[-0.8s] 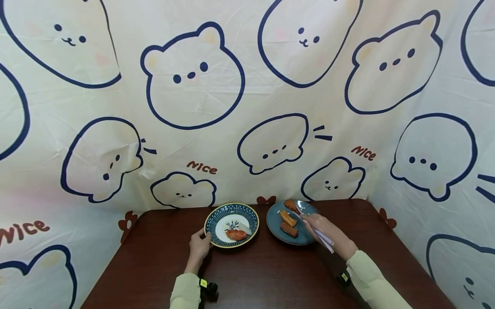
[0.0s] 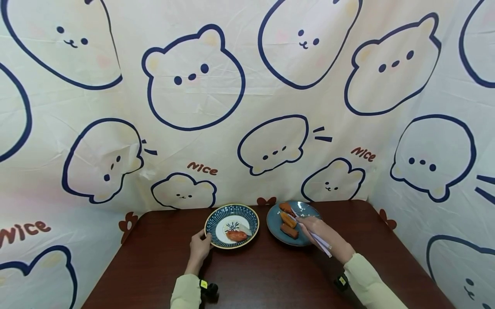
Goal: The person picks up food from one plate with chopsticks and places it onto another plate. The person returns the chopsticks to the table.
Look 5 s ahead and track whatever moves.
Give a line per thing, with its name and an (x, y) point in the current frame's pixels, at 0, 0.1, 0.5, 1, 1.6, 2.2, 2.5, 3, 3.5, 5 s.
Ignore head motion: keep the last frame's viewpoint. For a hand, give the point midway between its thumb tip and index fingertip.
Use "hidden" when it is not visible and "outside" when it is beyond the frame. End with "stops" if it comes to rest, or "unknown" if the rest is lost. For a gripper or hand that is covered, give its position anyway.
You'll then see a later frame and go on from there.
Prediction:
pair of lavender chopsticks: (311, 233) (311, 233) (308, 234) (304, 235) (296, 233) (287, 234) (283, 235) (277, 240) (272, 242) (266, 235)
small brown chicken drumstick: (286, 208) (285, 208) (282, 208) (277, 208) (270, 207) (261, 210) (257, 212) (250, 218) (247, 223) (245, 222)

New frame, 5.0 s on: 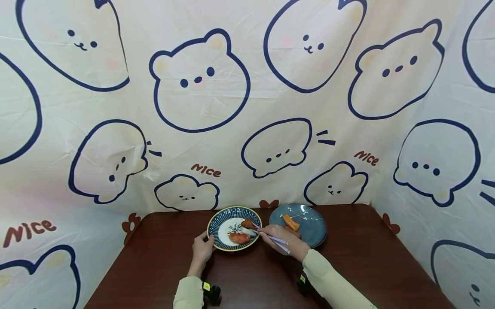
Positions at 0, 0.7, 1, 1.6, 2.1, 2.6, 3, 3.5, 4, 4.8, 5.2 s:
pair of lavender chopsticks: (268, 238) (272, 236) (275, 237) (292, 232) (310, 234) (319, 233) (322, 232) (322, 231) (322, 230) (321, 233) (316, 232)
right hand: (254, 233) (256, 231) (259, 232) (279, 233) (298, 234) (303, 230) (305, 230) (306, 227) (305, 228) (305, 232) (305, 237)

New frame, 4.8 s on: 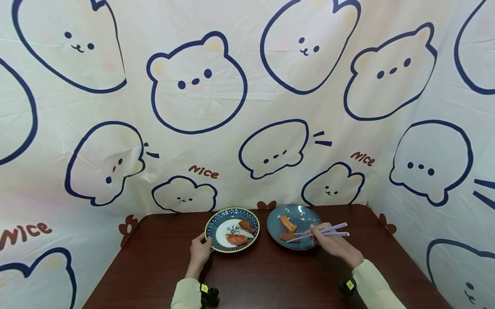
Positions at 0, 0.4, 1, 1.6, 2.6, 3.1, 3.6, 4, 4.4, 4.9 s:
pair of lavender chopsticks: (318, 233) (313, 233) (312, 233) (310, 236) (312, 233) (308, 236) (308, 232) stops

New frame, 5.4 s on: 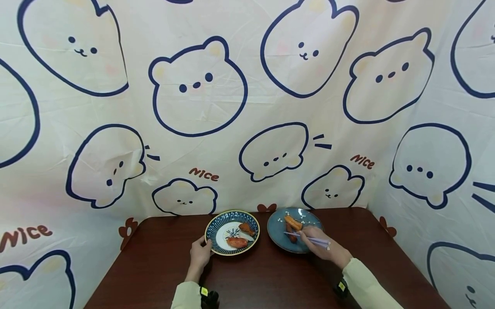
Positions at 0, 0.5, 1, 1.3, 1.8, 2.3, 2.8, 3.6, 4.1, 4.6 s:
pair of lavender chopsticks: (307, 238) (304, 242) (303, 244) (301, 245) (300, 245) (300, 244) stops
flat dark brown meat piece: (292, 233) (289, 233) (286, 230) (286, 229) (284, 227) (284, 226) (284, 224) (282, 223) stops
right hand: (293, 237) (290, 240) (288, 242) (287, 240) (286, 240) (286, 239) (285, 237) stops

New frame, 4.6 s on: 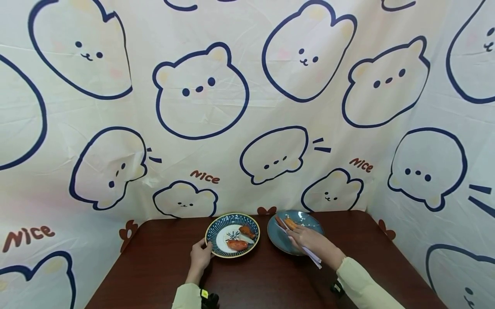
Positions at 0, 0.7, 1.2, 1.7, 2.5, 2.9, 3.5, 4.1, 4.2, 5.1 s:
pair of lavender chopsticks: (299, 243) (295, 242) (291, 241) (288, 241) (284, 240) (281, 240) (271, 240) (261, 240) (260, 241) (250, 249)
flat dark brown meat piece: (281, 223) (276, 221) (272, 220) (269, 220) (265, 220) (263, 220) (252, 219) (242, 221) (240, 222) (229, 237)
right hand: (284, 236) (280, 235) (276, 234) (273, 234) (269, 234) (265, 233) (254, 231) (245, 233) (242, 234) (233, 247)

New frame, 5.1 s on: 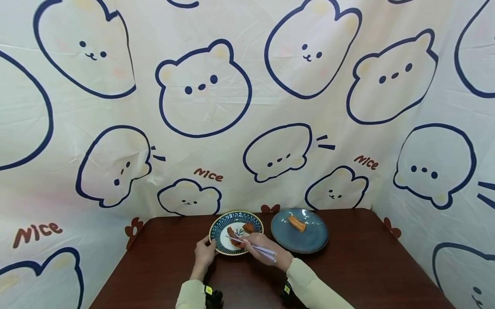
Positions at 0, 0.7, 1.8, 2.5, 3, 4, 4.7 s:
pair of lavender chopsticks: (253, 246) (249, 251) (247, 250) (252, 250) (270, 242) (313, 229) (325, 227)
flat dark brown meat piece: (232, 234) (228, 241) (228, 244) stops
right hand: (236, 245) (233, 250) (232, 250) (240, 252) (256, 242) (299, 229) (308, 225)

